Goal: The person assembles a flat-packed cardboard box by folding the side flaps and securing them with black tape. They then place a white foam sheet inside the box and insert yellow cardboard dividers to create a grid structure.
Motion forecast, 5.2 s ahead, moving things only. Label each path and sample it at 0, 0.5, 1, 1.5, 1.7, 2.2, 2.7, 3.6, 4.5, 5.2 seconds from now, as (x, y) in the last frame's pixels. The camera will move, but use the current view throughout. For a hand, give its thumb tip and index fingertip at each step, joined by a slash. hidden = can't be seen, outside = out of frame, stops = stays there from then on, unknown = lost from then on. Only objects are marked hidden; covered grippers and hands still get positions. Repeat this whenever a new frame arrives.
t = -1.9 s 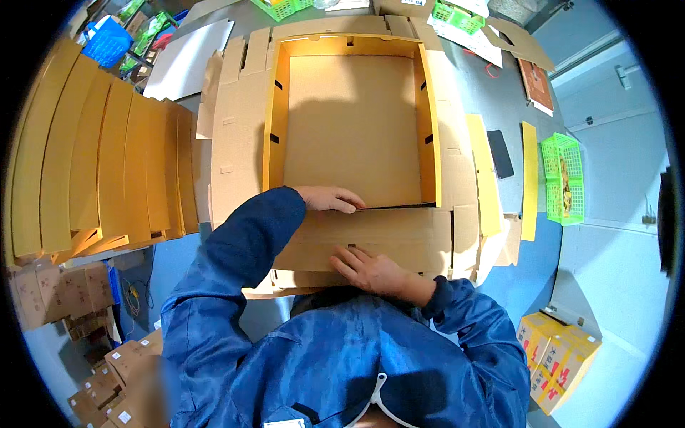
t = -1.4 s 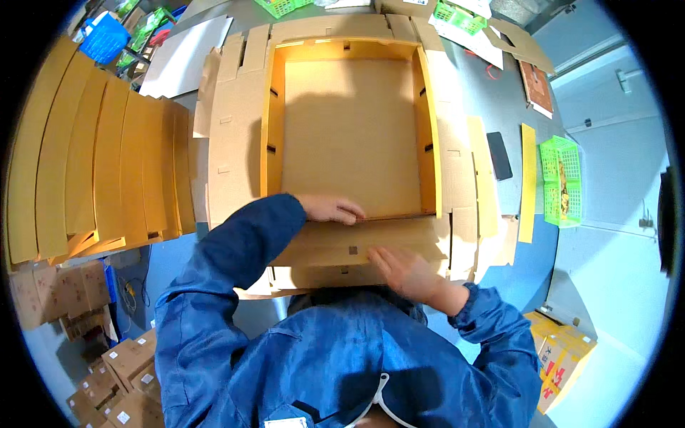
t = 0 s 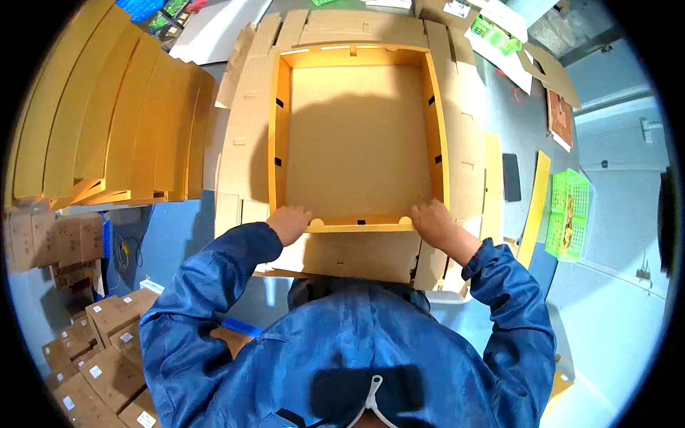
yellow cardboard box tray: (358, 139) (363, 167) (370, 147) (374, 136) (381, 144) (378, 143) (370, 137) (369, 228) (369, 228) (382, 154)
white foam sheet: (217, 27) (217, 27) (217, 27) (217, 27) (217, 27) (209, 25) (210, 3) (460, 52) (571, 235) (594, 95)
left hand: (301, 225)/(306, 218) (369, 274)/(363, 253) (385, 248)/(393, 229) (222, 72)/(225, 77) (232, 63)/(234, 68) (216, 54)/(217, 57) (222, 10)/(224, 11) (303, 193)/(302, 164) (357, 288)/(376, 260) (282, 172)/(280, 155)
right hand: (420, 219)/(418, 216) (465, 192)/(463, 189) (358, 144)/(360, 125) (363, 157)/(363, 136) (368, 165)/(369, 143) (368, 165)/(367, 143) (362, 157)/(363, 135) (561, 145)/(548, 136) unknown

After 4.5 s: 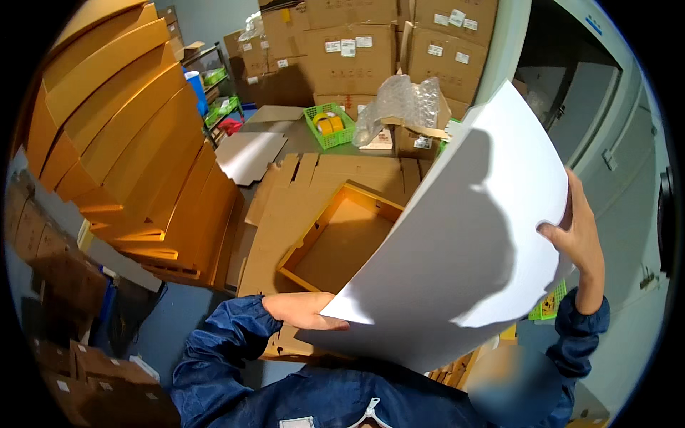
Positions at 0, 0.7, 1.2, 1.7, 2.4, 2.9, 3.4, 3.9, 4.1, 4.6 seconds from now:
yellow cardboard box tray: (348, 241) (370, 267) (391, 316) stops
white foam sheet: (460, 246) (516, 169) (393, 163) (369, 185) (377, 164) (392, 220) (404, 215) (408, 235) (399, 244) (425, 190)
left hand: (346, 327)/(359, 314) (294, 278)/(293, 266) (292, 215)/(303, 221) (267, 214)/(291, 210) (289, 222)/(297, 220) (307, 248)/(301, 236) (315, 234)/(306, 221) (321, 268)/(318, 254) (321, 273)/(319, 263) (311, 238)/(291, 223)
right hand: (544, 228)/(560, 169) (606, 235)/(598, 231) (481, 249)/(480, 237) (441, 269)/(441, 259) (475, 229)/(464, 226) (479, 275)/(480, 267) (490, 285)/(485, 276) (495, 285)/(488, 280) (503, 292)/(494, 284) (508, 277)/(499, 271)

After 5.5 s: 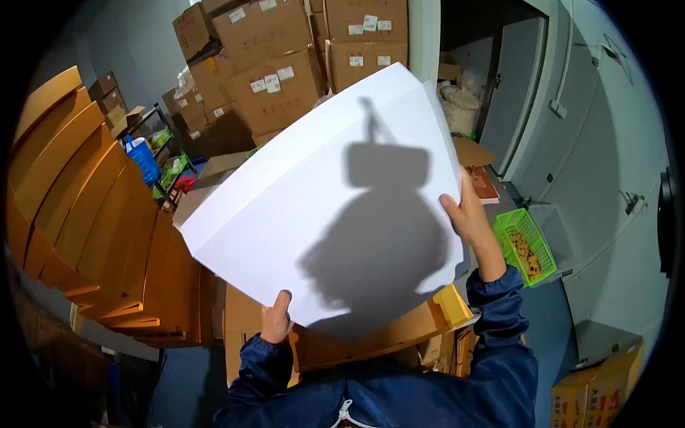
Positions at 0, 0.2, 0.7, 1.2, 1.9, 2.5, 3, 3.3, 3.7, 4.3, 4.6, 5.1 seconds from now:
yellow cardboard box tray: (375, 342) (375, 342) (375, 342) (375, 342) (375, 342) (375, 342) (352, 295) (350, 301) (353, 310) (347, 308) stops
white foam sheet: (337, 209) (326, 214) (365, 248) (334, 218) (341, 270) (352, 286) (352, 304) stops
left hand: (282, 291)/(284, 272) (271, 292)/(260, 269) (306, 284)/(297, 263) (280, 284)/(276, 276) (284, 316)/(280, 314) (281, 253)/(275, 244) (284, 259)/(285, 258) (285, 258)/(286, 256) (288, 258)/(290, 259) (289, 277)/(283, 262) (299, 280)/(292, 264) (299, 280)/(291, 261)
right hand: (446, 200)/(457, 170) (426, 225)/(422, 215) (429, 235)/(422, 209) (471, 211)/(463, 201) (429, 260)/(430, 255) (395, 230)/(399, 217) (395, 240)/(399, 240) (396, 240)/(402, 238) (399, 243)/(405, 240) (375, 270)/(380, 252) (369, 282)/(378, 265) (391, 294)/(397, 277)

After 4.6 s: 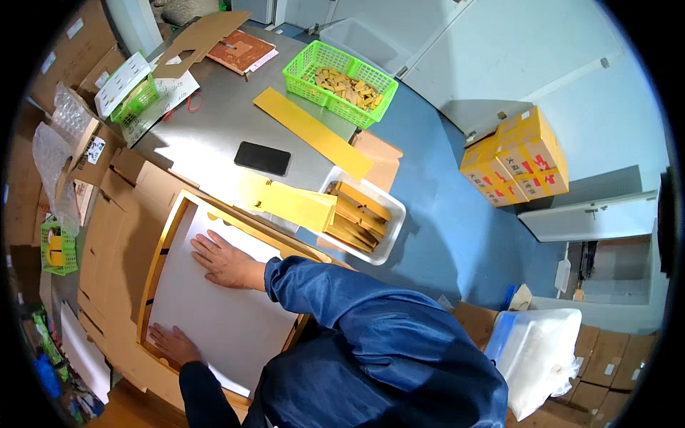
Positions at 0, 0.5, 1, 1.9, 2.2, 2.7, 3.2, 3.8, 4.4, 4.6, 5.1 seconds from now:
yellow cardboard box tray: (227, 294) (227, 294) (221, 287) (199, 318) (198, 322) (191, 333) stops
white foam sheet: (225, 297) (221, 298) (221, 291) (198, 320) (198, 326) (190, 339) stops
long yellow cardboard divider: (314, 132) (314, 132) (314, 132) (296, 111) (199, 187) (210, 386) (237, 354) (254, 318) (271, 301) (290, 284) (295, 282)
left hand: (170, 330)/(152, 326) (170, 333)/(148, 330) (191, 358)/(193, 358) (233, 387)/(235, 383) (247, 387)/(255, 385) (214, 370)/(206, 364) (218, 340)/(211, 330) (227, 308)/(221, 295) (238, 293)/(229, 276) (267, 278)/(264, 258) (269, 276)/(269, 259)
right hand: (206, 278)/(195, 253) (234, 269)/(221, 248) (312, 256)/(308, 237) (330, 149)/(333, 141) (294, 205)/(278, 180) (294, 310)/(252, 296) (291, 327)/(277, 317) (304, 304)/(287, 299) (311, 259)/(299, 263) (286, 257)/(271, 249) (302, 177)/(301, 172)

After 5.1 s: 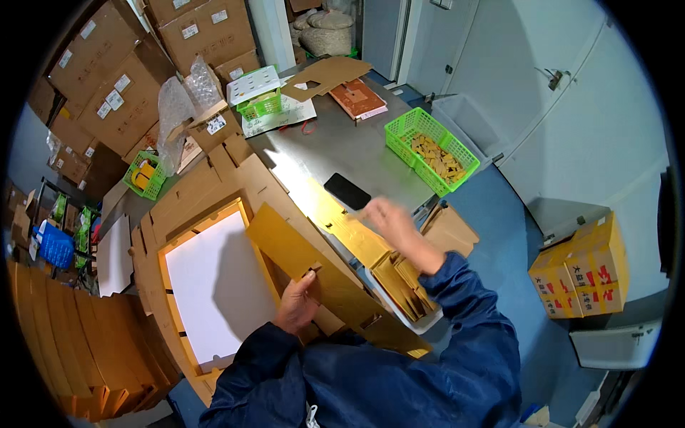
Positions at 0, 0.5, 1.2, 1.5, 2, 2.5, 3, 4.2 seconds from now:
long yellow cardboard divider: (326, 280) (323, 258) (274, 288) (260, 293) (258, 297) (233, 301) (231, 302) (261, 192)
left hand: (311, 273)/(318, 262) (319, 269)/(324, 259) (272, 293)/(275, 281) (241, 288)/(247, 278) (209, 289)/(216, 282) (233, 303)/(235, 289) (209, 301)/(216, 290) (296, 300)/(274, 286)
right hand: (370, 211)/(372, 208) (311, 252)/(313, 206) (294, 296)/(288, 281) (309, 315)/(288, 262) (329, 316)/(315, 275) (316, 319)/(310, 297) (314, 312)/(315, 302) (327, 250)/(329, 245)

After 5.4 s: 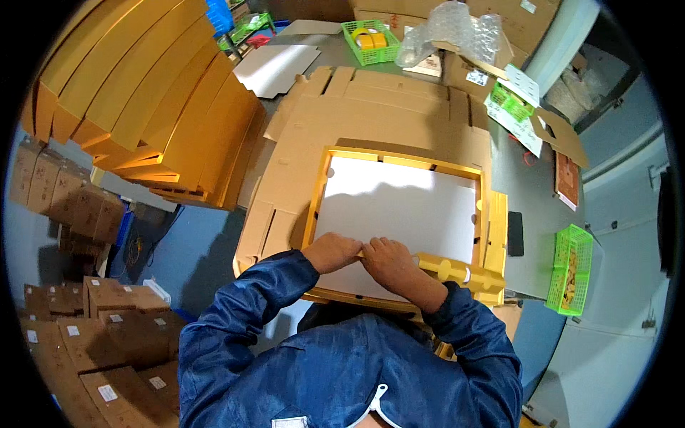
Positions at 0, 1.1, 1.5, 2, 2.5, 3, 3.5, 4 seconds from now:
yellow cardboard box tray: (398, 228) (398, 228) (386, 227) (387, 231) (389, 229) (407, 212) (412, 209) (404, 206)
white foam sheet: (397, 223) (397, 223) (397, 223) (397, 223) (397, 223) (406, 212) (411, 210) (400, 204)
long yellow cardboard divider: (412, 265) (393, 220) (392, 228) (393, 232) (394, 228) (405, 210) (407, 209) (392, 210)
short yellow cardboard divider: (496, 235) (496, 235) (496, 235) (496, 235) (496, 235) (507, 237) (497, 236) (469, 218)
left hand: (357, 257)/(351, 248) (339, 207)/(337, 181) (441, 257)/(442, 251) (442, 261)/(443, 257) (446, 255)/(445, 252) (452, 211)/(453, 199) (416, 221)/(419, 212) (456, 222)/(459, 216)
right hand: (368, 262)/(370, 251) (420, 235)/(431, 213) (448, 276)/(464, 263) (449, 280)/(462, 263) (449, 275)/(461, 261) (483, 249)/(495, 238) (481, 274)/(501, 263) (469, 281)/(503, 247)

